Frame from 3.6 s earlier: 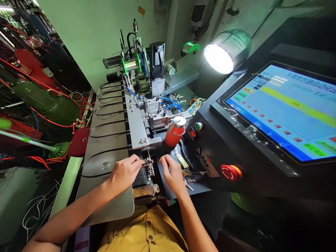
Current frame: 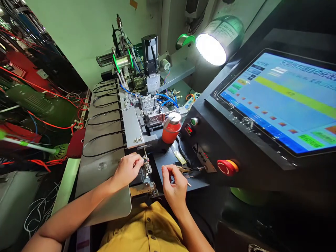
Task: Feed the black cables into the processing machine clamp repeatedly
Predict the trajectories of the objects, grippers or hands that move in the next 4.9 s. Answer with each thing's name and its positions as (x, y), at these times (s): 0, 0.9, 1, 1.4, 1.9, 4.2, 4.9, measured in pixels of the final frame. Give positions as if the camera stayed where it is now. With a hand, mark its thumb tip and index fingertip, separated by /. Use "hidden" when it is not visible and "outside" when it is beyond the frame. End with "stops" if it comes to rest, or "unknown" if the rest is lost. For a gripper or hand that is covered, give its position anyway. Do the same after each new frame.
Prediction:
thin black cable: (77, 197) (76, 195) (76, 195) (77, 196) (76, 192) (69, 169) (85, 178)
left hand: (142, 159)/(141, 167) (143, 159)/(142, 167) (143, 159)/(142, 167) (143, 159)/(142, 165) (142, 164)/(147, 162) (121, 153)/(125, 155) (150, 170)/(150, 175)
right hand: (163, 167)/(162, 174) (154, 162)/(147, 159) (154, 160)/(148, 159) (148, 155)/(152, 164) (149, 156)/(152, 164) (168, 173)/(163, 172) (157, 170)/(155, 177)

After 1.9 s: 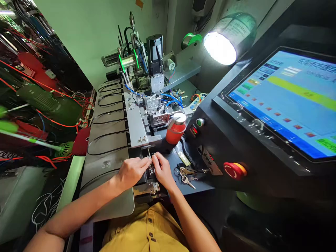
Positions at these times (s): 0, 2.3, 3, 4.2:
thin black cable: (81, 189) (70, 168) (89, 176) (83, 171)
left hand: (146, 164)/(151, 162) (126, 152)/(129, 155) (153, 170)/(154, 175) (146, 159)/(146, 165)
right hand: (153, 156)/(155, 164) (172, 174)/(167, 172) (161, 171)/(159, 177) (159, 161)/(160, 168)

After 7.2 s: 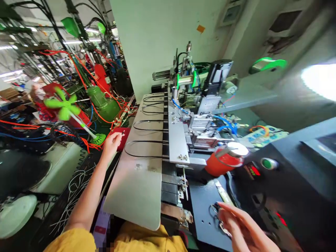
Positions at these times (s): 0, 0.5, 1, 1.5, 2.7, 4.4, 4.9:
thin black cable: hidden (113, 173) (112, 177) (106, 175) (107, 176) (108, 163) (109, 155)

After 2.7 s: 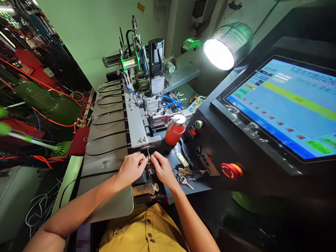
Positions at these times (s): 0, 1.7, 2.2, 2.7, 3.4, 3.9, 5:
thin black cable: (65, 190) (62, 176) (58, 168) (53, 157) (88, 171) (90, 175) (89, 175)
left hand: (145, 159)/(145, 164) (104, 155)/(102, 165) unknown
right hand: (151, 156)/(155, 165) (184, 175)/(180, 170) (176, 172)/(171, 171) (178, 172)/(173, 171) (157, 170)/(158, 177) (160, 168)/(158, 172) (151, 156)/(155, 165)

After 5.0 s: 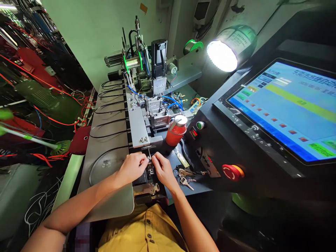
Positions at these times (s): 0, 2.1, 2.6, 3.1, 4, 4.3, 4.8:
thin black cable: (90, 174) (87, 147) stops
thin black cable: hidden hidden hidden (73, 198) (66, 185) (72, 179) (59, 195)
left hand: (146, 159)/(145, 165) (71, 145)/(74, 146) (81, 159)/(79, 160) (78, 139)/(80, 140) (154, 171)/(154, 175) (155, 173)/(154, 178) (151, 165)/(149, 174)

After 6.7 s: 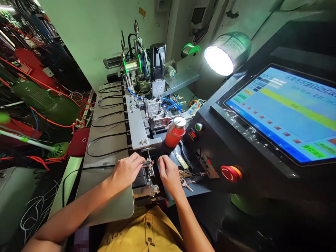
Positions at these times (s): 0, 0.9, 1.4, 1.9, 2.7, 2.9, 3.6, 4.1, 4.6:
thin black cable: (64, 181) (57, 171) (55, 170) (51, 168) (93, 175) (93, 174) (86, 170) (86, 169) (82, 169)
left hand: (142, 164)/(145, 163) (108, 153)/(106, 162) unknown
right hand: (160, 160)/(157, 164) (178, 191)/(174, 187) unknown

